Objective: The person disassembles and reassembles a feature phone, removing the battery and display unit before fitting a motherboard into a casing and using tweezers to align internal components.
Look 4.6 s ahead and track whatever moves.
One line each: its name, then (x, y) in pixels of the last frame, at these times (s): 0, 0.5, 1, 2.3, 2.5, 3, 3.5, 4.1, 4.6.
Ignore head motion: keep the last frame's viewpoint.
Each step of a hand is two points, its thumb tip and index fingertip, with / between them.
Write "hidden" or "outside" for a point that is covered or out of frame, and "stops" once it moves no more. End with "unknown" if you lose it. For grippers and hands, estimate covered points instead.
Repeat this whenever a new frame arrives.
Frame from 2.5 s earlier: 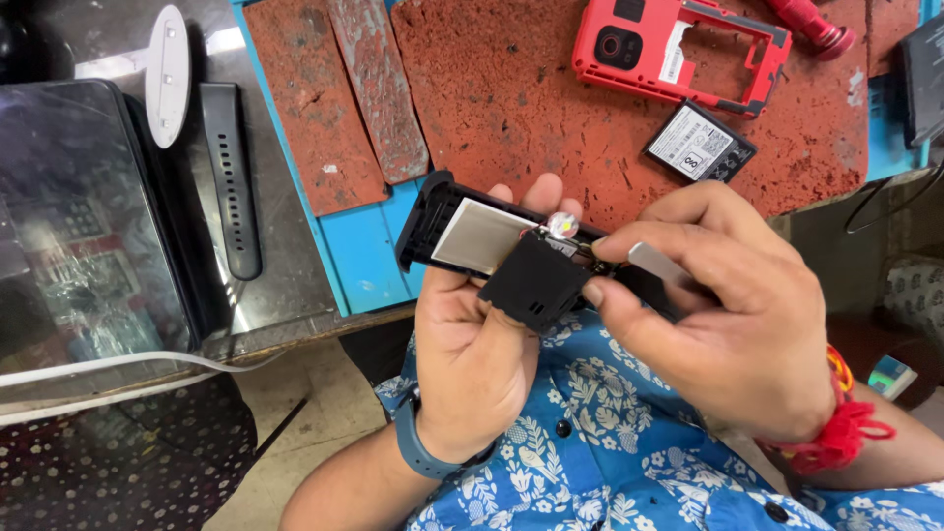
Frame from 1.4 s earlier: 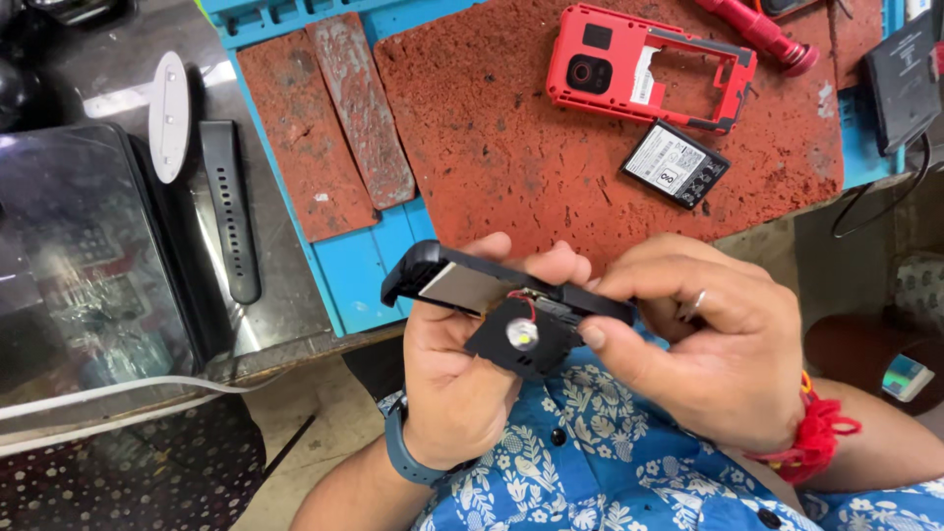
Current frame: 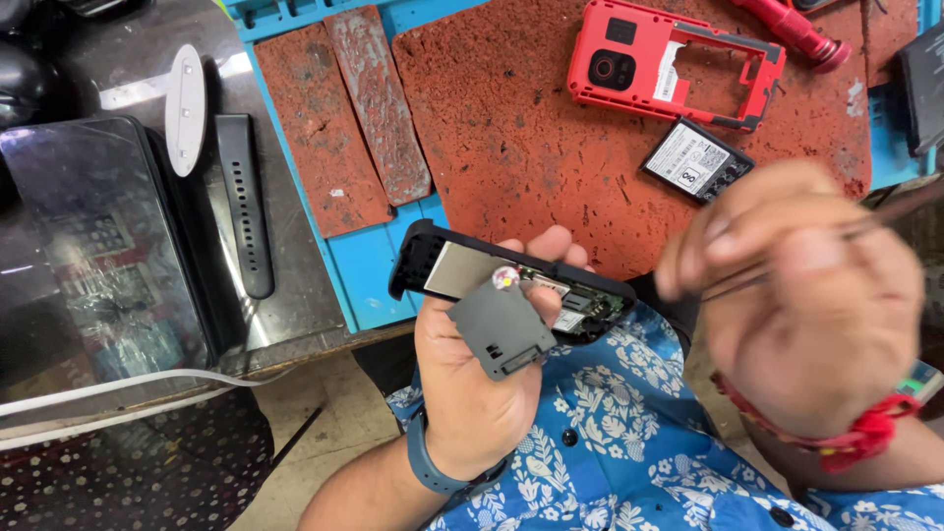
black feature phone body: (512, 288) (506, 292) (503, 298) (505, 302) (531, 303) (590, 351) (614, 352) (607, 363) (595, 402)
metal tweezers: (811, 251) (756, 294) (727, 367) (714, 387) (751, 341) (806, 240) (715, 280) (651, 323) (637, 236)
left hand: (523, 293)/(516, 254) (543, 300)/(516, 258) (546, 315)/(518, 262) (558, 314)/(536, 255) (573, 317)/(557, 246) (624, 401)/(631, 317) (608, 411)/(590, 327) (602, 408)/(599, 331) (597, 389)/(639, 360)
right hand: (784, 244)/(696, 256) (650, 289)/(718, 239) (600, 324)/(653, 310) (612, 334)/(654, 334) (695, 331)/(745, 318) (813, 259)/(786, 266) (650, 362)/(629, 297) (630, 363)/(626, 314) (618, 296)/(622, 308)

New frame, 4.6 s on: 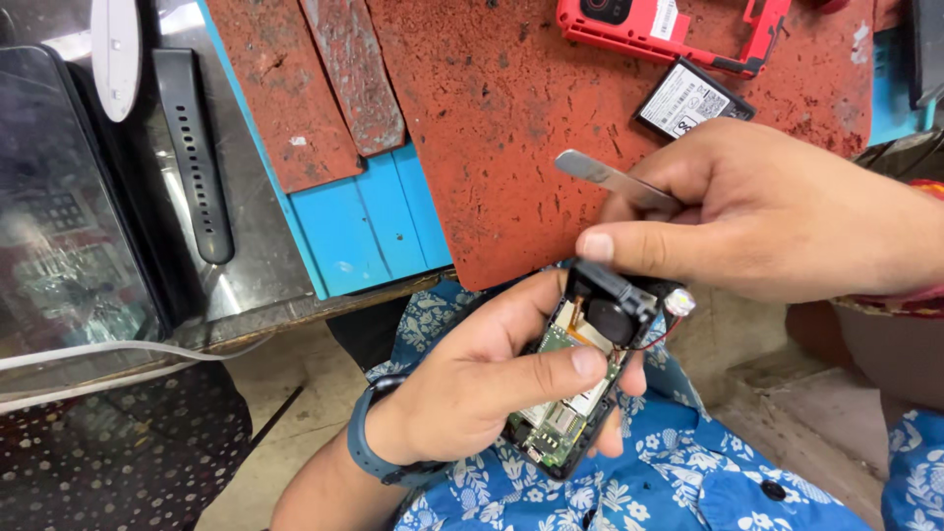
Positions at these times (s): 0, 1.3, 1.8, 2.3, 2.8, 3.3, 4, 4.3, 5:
black feature phone body: (587, 369) (507, 254) (498, 252) (491, 253) (506, 243) (511, 230) (610, 234) (565, 236) (572, 229)
metal tweezers: (634, 189) (740, 331) (718, 355) (651, 385) (780, 327) (674, 243) (664, 200) (665, 193) (766, 214)
left hand: (592, 353)/(635, 322) (557, 279)/(527, 233) (552, 272)/(536, 243) (543, 286)/(535, 254) (536, 253)/(503, 209) (540, 260)/(512, 179) (565, 327)/(535, 200) (559, 293)/(525, 188) (590, 300)/(523, 224)
right hand: (613, 255)/(615, 269) (610, 281)/(679, 249) (586, 282)/(625, 267) (566, 301)/(578, 292) (737, 323)/(683, 263) (613, 249)/(622, 216) (650, 251)/(600, 263) (645, 246)/(600, 250) (650, 264)/(643, 231)

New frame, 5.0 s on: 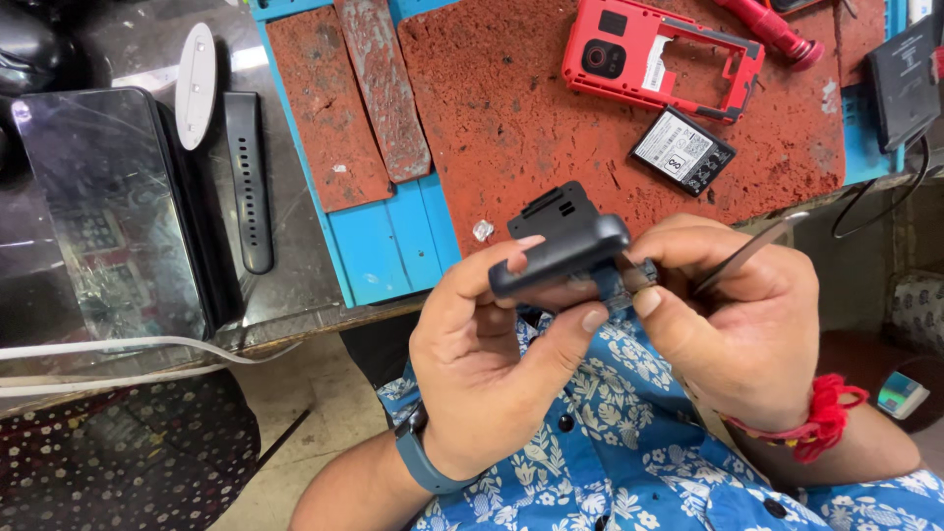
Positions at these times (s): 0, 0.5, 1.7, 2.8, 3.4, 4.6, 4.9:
black feature phone body: (575, 265) (509, 262) (584, 307) (512, 219) (542, 219) (554, 231) (558, 243)
metal tweezers: (737, 258) (614, 389) (824, 263) (759, 140) (747, 144) (645, 190) (660, 237)
black phone battery with white label: (683, 150) (683, 150) (683, 150) (689, 160) (652, 213) (564, 257) (566, 272)
left hand: (590, 326)/(534, 259) (572, 323)/(483, 202) (543, 311)/(626, 267) (473, 218)/(551, 180) (495, 212)/(579, 160) (539, 230)/(589, 225) (551, 260)/(585, 232)
right hand: (642, 298)/(636, 270) (561, 320)/(572, 279) (658, 245)/(664, 197) (700, 163)/(703, 131) (689, 215)/(677, 132) (584, 247)/(583, 197) (588, 269)/(588, 214)

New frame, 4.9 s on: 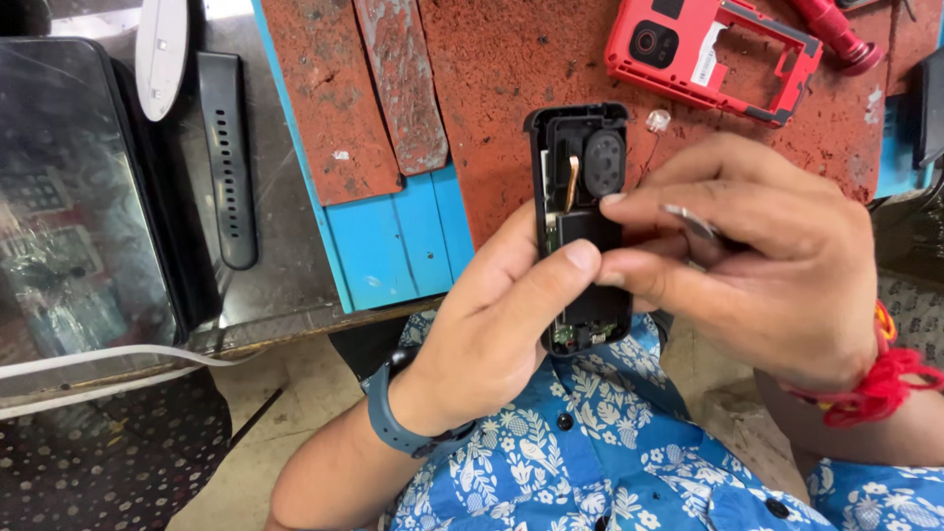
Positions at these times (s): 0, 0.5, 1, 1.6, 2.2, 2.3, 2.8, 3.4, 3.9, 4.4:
black feature phone body: (583, 232) (583, 238) (586, 244) (531, 217) (576, 218) (581, 224) (573, 234) (574, 236) (579, 224) (584, 225)
metal tweezers: (701, 232) (700, 267) (702, 278) (592, 396) (678, 379) (709, 362) (744, 295) (775, 281) (788, 268) (793, 252)
black phone battery with white label: (593, 265) (590, 272) (589, 282) (557, 252) hidden hidden hidden hidden hidden hidden
left hand: (577, 252)/(612, 221) (576, 271)/(605, 232) (576, 268)/(602, 219) (542, 245)/(560, 173) (569, 287)/(515, 138) (585, 283)/(519, 148) (590, 292)/(463, 131) (590, 302)/(463, 133) (601, 298)/(482, 129) (606, 296)/(478, 120)
right hand: (614, 263)/(620, 201) (606, 291)/(625, 212) (608, 295)/(624, 221) (565, 352)/(578, 271) (601, 319)/(630, 258) (616, 323)/(634, 265) (636, 302)/(654, 261) (641, 285)/(657, 270) (641, 273)/(651, 265) (646, 269)/(655, 257)

